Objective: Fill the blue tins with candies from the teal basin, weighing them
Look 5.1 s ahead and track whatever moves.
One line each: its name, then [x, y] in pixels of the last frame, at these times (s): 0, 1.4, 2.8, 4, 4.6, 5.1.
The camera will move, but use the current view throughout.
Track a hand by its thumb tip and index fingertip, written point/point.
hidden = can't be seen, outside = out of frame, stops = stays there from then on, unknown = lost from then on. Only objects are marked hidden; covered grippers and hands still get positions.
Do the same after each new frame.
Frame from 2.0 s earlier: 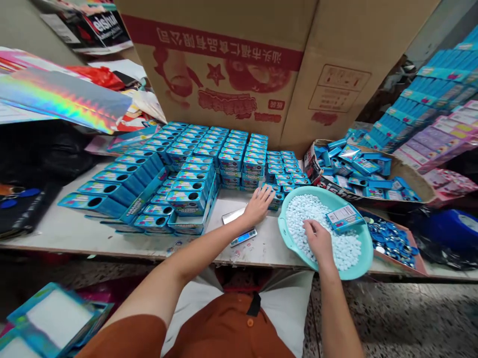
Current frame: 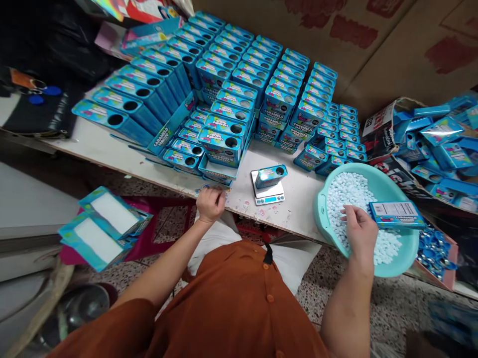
blue candy tin: [270, 177] [270, 174] [355, 208] [358, 207] [365, 211] [367, 215]
handful of white candies: hidden hidden [345, 218] [398, 212] [386, 217] [404, 223]
left hand: [224, 193]/[222, 197] [275, 184]/[266, 172] [349, 198]/[368, 200] [363, 222]/[368, 205] [368, 229]/[366, 214] [364, 232]/[375, 216]
right hand: [348, 207]/[343, 208] [357, 210]/[344, 209] [348, 207]/[348, 207] [424, 203]/[415, 203] [407, 207]/[407, 210] [423, 216]/[421, 220]

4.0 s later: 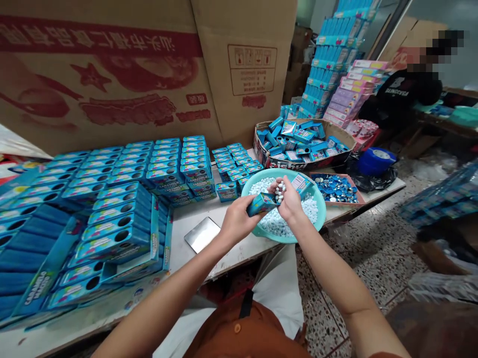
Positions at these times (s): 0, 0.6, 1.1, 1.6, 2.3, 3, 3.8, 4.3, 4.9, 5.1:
blue candy tin: [261, 204] [267, 203] [271, 204] [268, 207] [254, 209] [194, 235] [198, 229] stops
handful of white candies: [279, 190] [282, 196] [288, 193] [284, 201] [266, 206] [282, 207] hidden hidden hidden hidden
left hand: [265, 213]/[261, 199] [269, 215]/[265, 206] [271, 218]/[269, 203] [268, 216]/[265, 204] [251, 216]/[250, 202] [202, 238]/[189, 233] [195, 246]/[179, 237] [178, 268]/[186, 265] [184, 266]/[191, 265] [185, 266]/[192, 264]
right hand: [285, 175]/[279, 180] [286, 182]/[283, 185] [292, 182]/[290, 186] [282, 192]/[283, 192] [265, 194]/[269, 206] [280, 194]/[281, 204] [273, 207]/[283, 217] stops

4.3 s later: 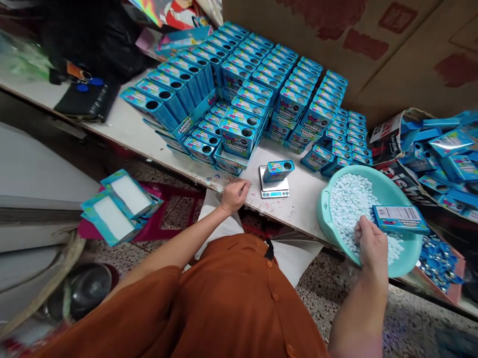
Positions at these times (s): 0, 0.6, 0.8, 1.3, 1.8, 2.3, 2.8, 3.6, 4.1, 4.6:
blue candy tin: [279, 171] [279, 171] [279, 171] [279, 171] [322, 164] [349, 175] [350, 181] [309, 162] [270, 168] [272, 170]
left hand: [248, 184]/[251, 186] [251, 187]/[252, 190] [251, 187]/[253, 189] [268, 189]/[259, 165] [316, 169]/[323, 153] [340, 176]/[358, 171] [341, 179]/[364, 175] [319, 175]/[309, 159] [276, 179]/[269, 167] [255, 194]/[253, 175]
right hand: [362, 217]/[358, 231] [361, 216]/[359, 229] [360, 215]/[359, 228] [357, 214]/[356, 227] [354, 214]/[346, 225] [355, 216]/[350, 228] [356, 216]/[352, 229] [354, 217]/[349, 229] [353, 217]/[346, 227] [352, 217]/[344, 225]

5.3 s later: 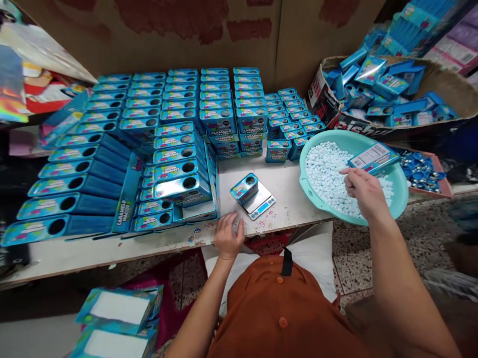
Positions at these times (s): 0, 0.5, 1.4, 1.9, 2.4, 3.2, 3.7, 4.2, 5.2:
blue candy tin: [181, 189] [181, 189] [181, 189] [181, 189] [181, 189] [181, 189] [181, 189] [181, 189] [118, 207]
blue candy tin: [245, 188] [245, 188] [241, 191] [251, 186] [256, 190] [180, 219] [186, 204] [186, 206] [138, 225]
blue display tray of tins: [185, 171] [185, 171] [185, 171] [185, 171] [185, 171] [185, 171] [185, 171] [187, 181] [142, 192]
left hand: [241, 222]/[238, 213] [240, 222]/[238, 214] [245, 205]/[237, 186] [258, 194]/[249, 172] [254, 196]/[256, 183] [168, 230]/[184, 202] [191, 220]/[189, 189] [217, 207]/[153, 219] [165, 224]/[86, 246]
right hand: [346, 174]/[341, 174] [241, 178]/[239, 170] [336, 183]/[328, 179] [340, 185]/[329, 182] [340, 188]/[330, 186] [338, 189]/[330, 185] [337, 189]/[329, 186] [296, 188]/[293, 175] [192, 186]/[191, 182]

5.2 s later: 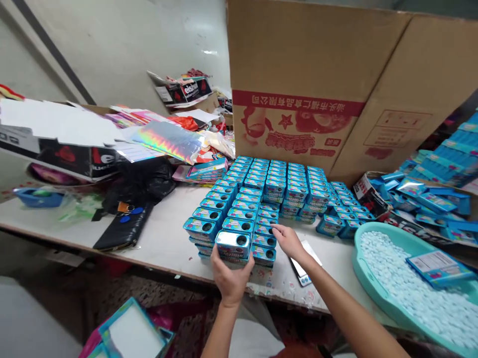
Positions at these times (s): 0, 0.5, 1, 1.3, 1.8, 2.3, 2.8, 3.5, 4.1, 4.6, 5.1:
blue candy tin: [238, 226] [235, 226] [240, 217] [243, 228] [244, 228] [238, 241] [240, 219] stops
blue candy tin: [233, 244] [227, 243] [229, 234] [235, 246] [239, 243] [238, 262] [240, 235] [235, 232] stops
blue candy tin: [329, 226] [329, 226] [329, 226] [329, 226] [329, 226] [329, 226] [329, 226] [333, 224] [322, 225] [309, 243] [307, 246]
left hand: [250, 250]/[215, 244] [247, 251]/[211, 246] [251, 244]/[217, 238] [253, 252]/[221, 247] [258, 248]/[223, 241] [257, 260]/[223, 257] [254, 238]/[223, 235] [342, 240]/[344, 222] [329, 233]/[332, 220] [318, 250]/[318, 238] [304, 264]/[296, 247]
right hand: [273, 228]/[267, 225] [332, 249]/[322, 245] [337, 261]/[327, 256] [338, 265]/[328, 261] [339, 266]/[329, 264] [341, 270]/[337, 264] [343, 271]/[336, 268] [418, 288]/[406, 283] [424, 288]/[413, 285] stops

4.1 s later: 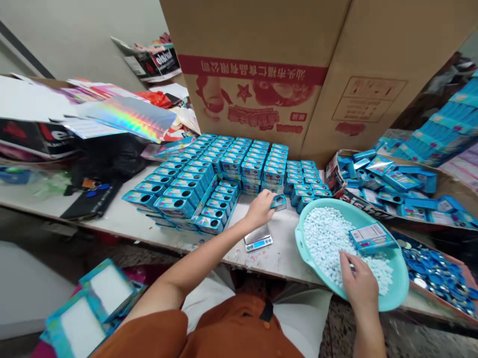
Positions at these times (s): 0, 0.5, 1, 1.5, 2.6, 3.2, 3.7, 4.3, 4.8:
blue candy tin: [278, 202] [260, 218] [256, 220] stops
handful of white candies: hidden hidden hidden hidden [323, 250] [346, 247] [293, 205] [265, 200] [261, 201]
left hand: [274, 209]/[279, 197] [258, 223]/[261, 213] [238, 234]/[232, 219] [237, 267]/[238, 266] [239, 267]/[239, 268] [238, 268]/[238, 267] [238, 268]/[238, 269] stops
right hand: [342, 256]/[340, 254] [342, 256]/[340, 255] [342, 256]/[341, 256] [341, 256]/[341, 257] [313, 250]/[320, 248] [343, 231]/[343, 236] [293, 196]/[293, 200] [271, 186]/[265, 194] [266, 187]/[262, 196]

